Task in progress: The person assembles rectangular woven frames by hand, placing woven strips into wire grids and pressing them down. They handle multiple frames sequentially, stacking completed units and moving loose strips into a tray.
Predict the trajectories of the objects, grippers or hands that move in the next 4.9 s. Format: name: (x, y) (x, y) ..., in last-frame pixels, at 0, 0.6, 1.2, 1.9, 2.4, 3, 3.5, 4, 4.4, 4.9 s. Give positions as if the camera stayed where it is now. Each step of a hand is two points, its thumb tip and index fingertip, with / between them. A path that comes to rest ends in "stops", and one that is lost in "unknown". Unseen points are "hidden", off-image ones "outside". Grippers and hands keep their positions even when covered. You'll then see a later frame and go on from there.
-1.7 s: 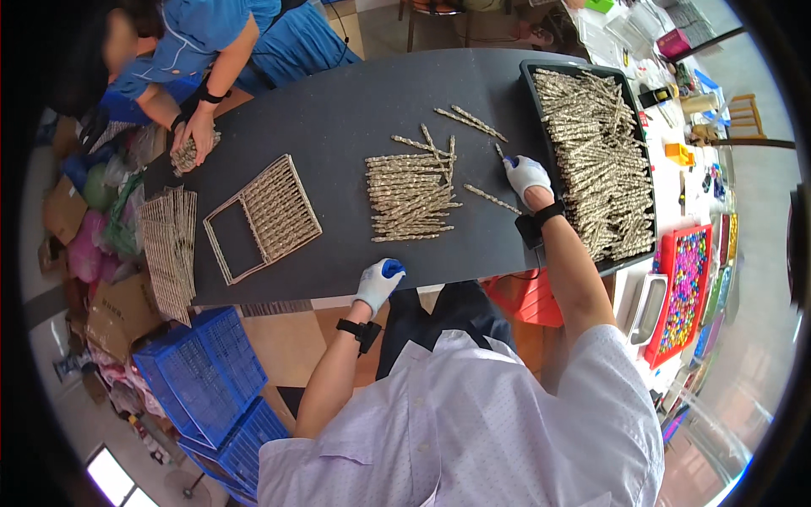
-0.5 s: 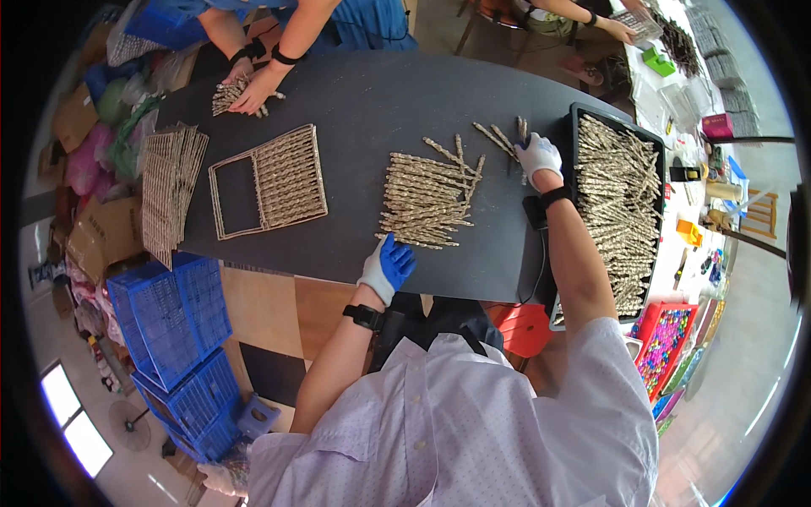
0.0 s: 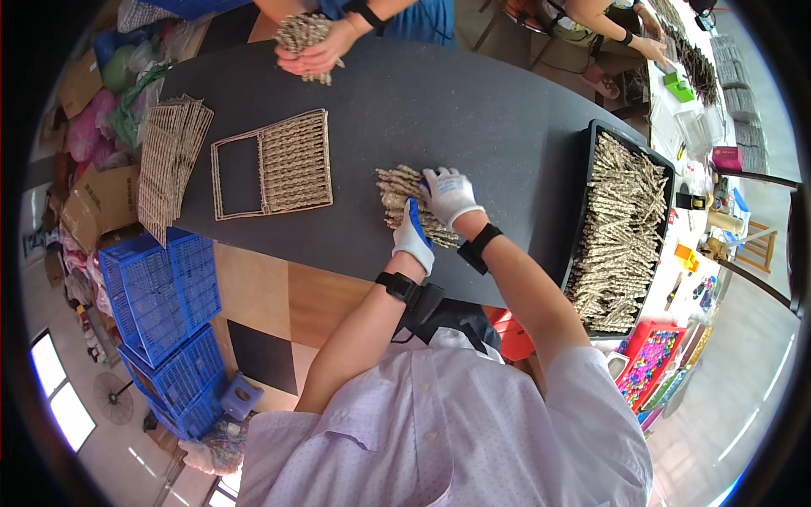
bundle of beige twisted sticks: (413, 205) (401, 226) (572, 188) (634, 190) (636, 186) (634, 185) (622, 164) (622, 164) (622, 164) hidden
left hand: (407, 198)/(419, 201) (399, 219)/(410, 210) (576, 197)/(577, 174) (649, 199)/(639, 168) (652, 181)/(657, 150) (646, 179)/(653, 149) (652, 170)/(656, 150) (664, 152)/(662, 135) (635, 152)/(636, 132) (349, 218)/(329, 197)
right hand: (423, 186)/(429, 174) (399, 214)/(413, 205) (589, 198)/(575, 181) (658, 199)/(656, 186) (641, 197)/(637, 190) (645, 227)/(636, 219) (666, 197)/(663, 195) (643, 199)/(639, 208) (612, 204)/(612, 209) (651, 212)/(656, 216)

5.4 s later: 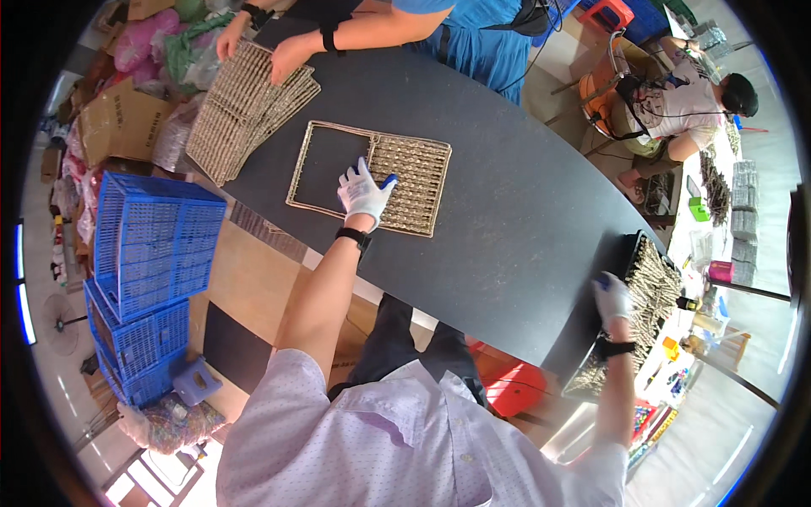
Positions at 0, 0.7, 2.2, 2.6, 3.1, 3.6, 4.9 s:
beige rectangular frame: (370, 179) (432, 240) (455, 258) (459, 265) stops
left hand: (394, 179)/(360, 159) (457, 246)/(424, 218) (471, 245)/(470, 225) (466, 243)/(464, 223) (469, 246)/(467, 225) (462, 277)/(440, 257) (454, 263)/(442, 255)
right hand: (597, 281)/(604, 274) (507, 243)/(501, 240) (521, 219)/(520, 223) (526, 255)/(527, 254) (513, 264)/(532, 244) (468, 263)/(478, 235) (462, 295)/(470, 251)

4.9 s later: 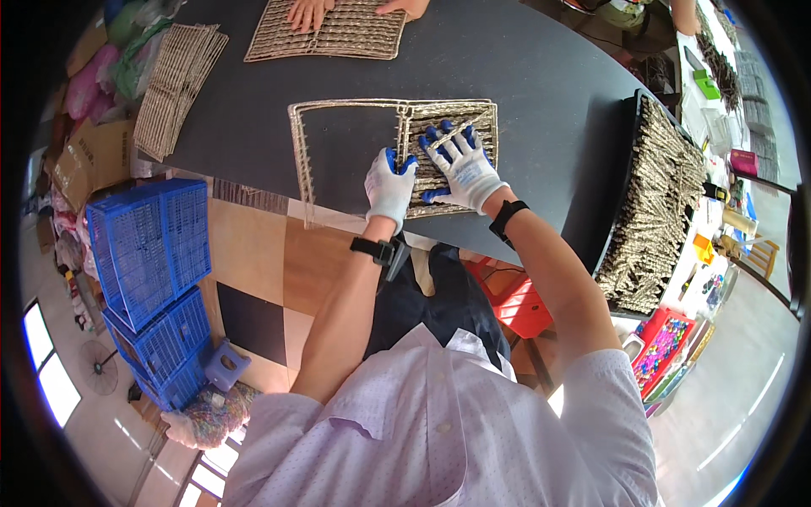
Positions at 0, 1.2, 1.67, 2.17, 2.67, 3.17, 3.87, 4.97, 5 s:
beige rectangular frame: (400, 158) (407, 152) (408, 144) (490, 117) (422, 117) (517, 216) (416, 124) (316, 151) (318, 150)
left hand: (410, 160)/(396, 155) (422, 155)/(405, 148) (430, 151)/(413, 141) (513, 161)/(510, 147) (451, 131)/(432, 114) (516, 177)/(518, 147) (433, 135)/(429, 123) (341, 154)/(335, 143) (344, 155)/(338, 144)
right hand: (430, 196)/(426, 142) (429, 175)/(426, 136) (438, 185)/(429, 131) (436, 156)/(429, 127) (426, 175)/(416, 133) (426, 154)/(409, 107) (439, 134)/(434, 99) (440, 182)/(448, 176) (441, 179)/(450, 173)

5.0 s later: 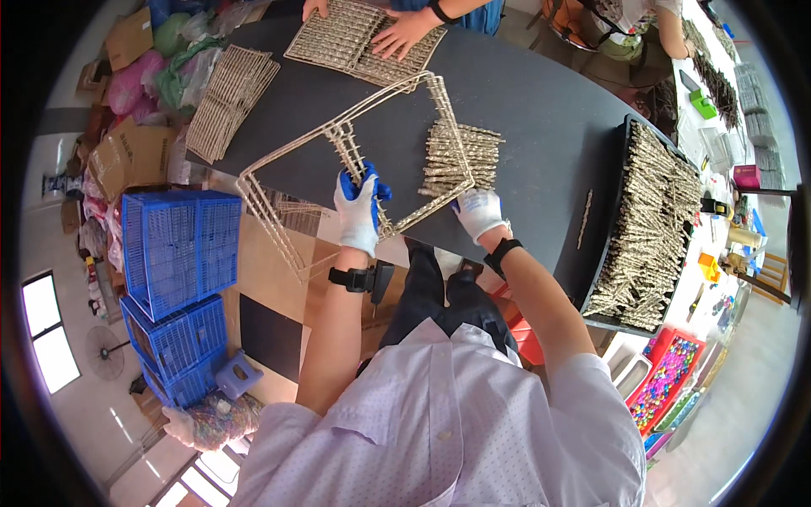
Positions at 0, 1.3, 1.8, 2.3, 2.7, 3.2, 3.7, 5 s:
beige rectangular frame: (354, 169) (368, 169) (333, 194) (338, 193) (330, 196) (321, 210) (330, 207) (300, 267)
beige twisted stick: hidden (584, 190) (507, 244) (466, 229) (465, 239) (490, 182) (514, 185) (507, 164)
left hand: (374, 174)/(370, 165) (376, 171)/(373, 165) (337, 199)/(335, 192) (342, 197)/(340, 192) (338, 199)/(336, 193) (332, 212)/(330, 209) (341, 212)/(338, 207) (304, 267)/(304, 265)
right hand: (456, 205)/(464, 201) (557, 178)/(552, 173) (503, 253)/(516, 248) (468, 199)/(460, 206) (476, 206)/(467, 207) (475, 192)/(485, 179) (518, 169)/(527, 172) (498, 168)/(510, 183)

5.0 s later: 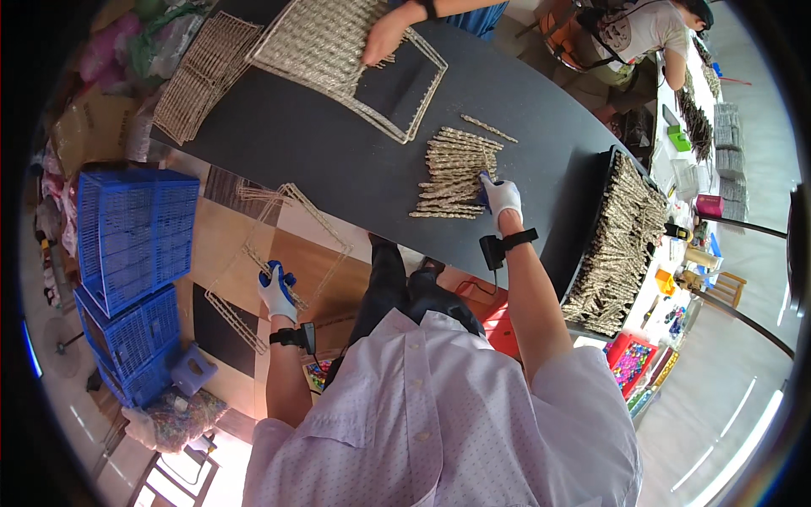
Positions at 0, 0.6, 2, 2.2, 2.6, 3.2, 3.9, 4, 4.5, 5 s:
beige rectangular frame: (274, 266) (258, 261) (254, 218) (234, 189) (234, 189) (234, 189) hidden hidden hidden hidden
beige rectangular frame: (351, 61) (351, 61) (351, 61) (351, 61) (351, 61) (351, 61) (331, 121) (330, 122) (335, 136) (351, 132)
beige twisted stick: (490, 174) (496, 190) hidden hidden (456, 239) hidden hidden hidden hidden hidden
left hand: (276, 265)/(274, 262) (260, 258)/(259, 257) (276, 216)/(267, 216) (266, 187)/(255, 187) (295, 238)/(293, 241) (297, 230)/(294, 224) (327, 149)/(280, 140) (325, 150)/(282, 139) (316, 112)/(336, 91) (360, 139)/(340, 124)
right hand: (482, 178)/(490, 192) (492, 188)/(502, 195) (529, 233)/(515, 234) (517, 246)/(507, 251) (471, 244)/(468, 243) (494, 218)/(489, 212) (363, 83)/(379, 64) (357, 88)/(373, 67) (363, 192)/(374, 179) (411, 144)/(438, 139)

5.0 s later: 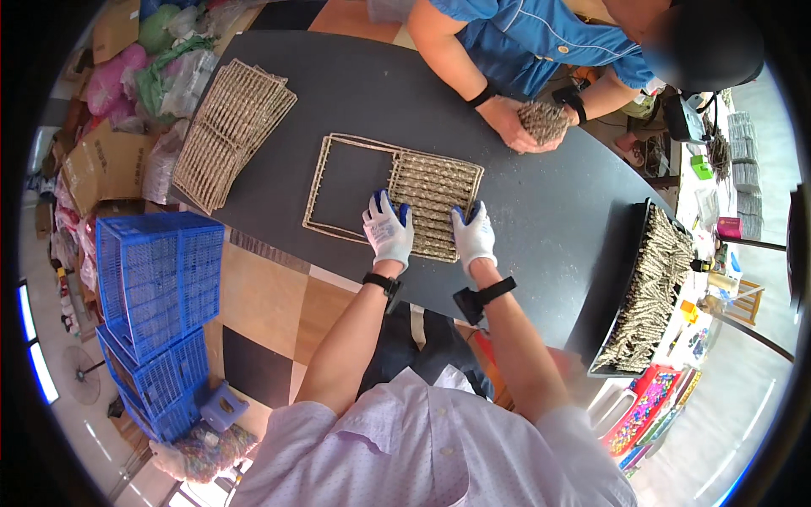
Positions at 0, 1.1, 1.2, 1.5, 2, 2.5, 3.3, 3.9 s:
beige rectangular frame: (393, 196) (395, 216) (398, 216) (403, 217) (399, 224) (399, 216) (394, 219) (390, 221)
left hand: (405, 207)/(383, 191) (402, 231)/(378, 211) (400, 220)/(377, 196) (431, 226)/(413, 192) (418, 213)/(399, 191) (419, 212)/(404, 190) (404, 222)/(398, 215) (397, 226)/(390, 213)
right hand: (456, 211)/(482, 203) (463, 216)/(470, 214) (466, 217)/(473, 213) (479, 202)/(480, 204) (467, 243)/(478, 240) (432, 216)/(437, 186) (419, 226)/(423, 196) (423, 226)/(420, 200)

